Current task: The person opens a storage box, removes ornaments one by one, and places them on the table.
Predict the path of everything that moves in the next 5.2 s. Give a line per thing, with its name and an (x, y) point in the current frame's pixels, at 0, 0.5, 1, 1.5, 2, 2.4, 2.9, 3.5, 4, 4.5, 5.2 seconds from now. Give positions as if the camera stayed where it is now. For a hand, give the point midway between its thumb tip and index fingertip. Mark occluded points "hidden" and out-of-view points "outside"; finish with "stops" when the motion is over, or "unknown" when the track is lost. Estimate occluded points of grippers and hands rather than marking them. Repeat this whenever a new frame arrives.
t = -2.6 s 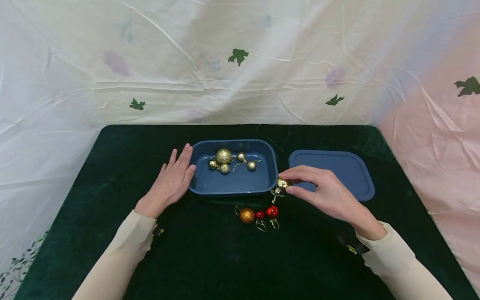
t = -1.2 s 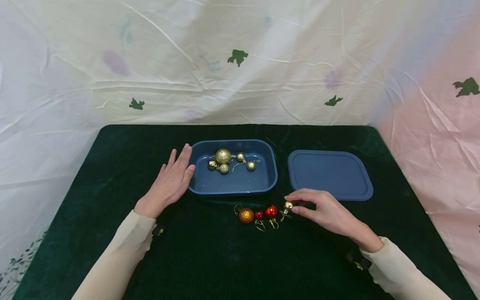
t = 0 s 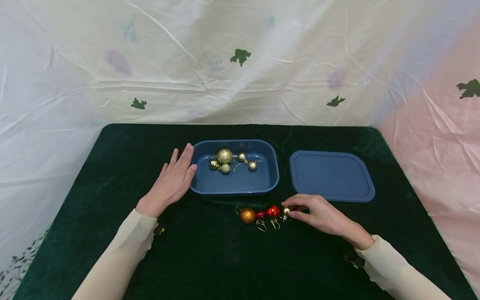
right hand: (286, 210) (294, 195) (287, 176) (276, 165) unknown

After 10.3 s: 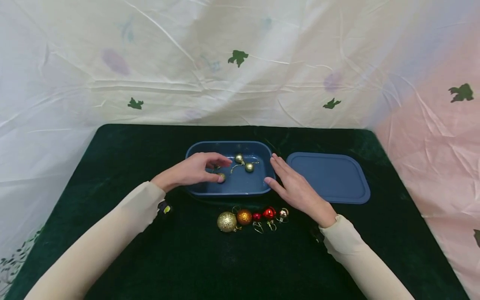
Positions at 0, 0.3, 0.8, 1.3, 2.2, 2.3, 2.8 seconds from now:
left hand: (228, 171) (228, 174) (225, 177) (224, 178) (225, 170) (224, 170) (218, 173)

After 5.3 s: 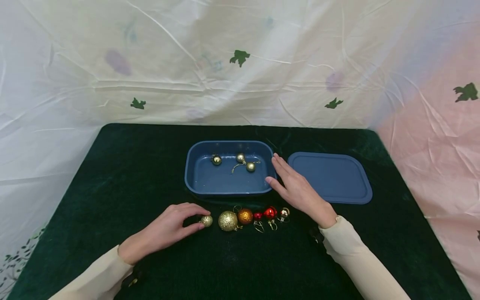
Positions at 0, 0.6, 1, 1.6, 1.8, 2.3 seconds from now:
left hand: (208, 220) (211, 221) (210, 218) (195, 173) (197, 163) unknown

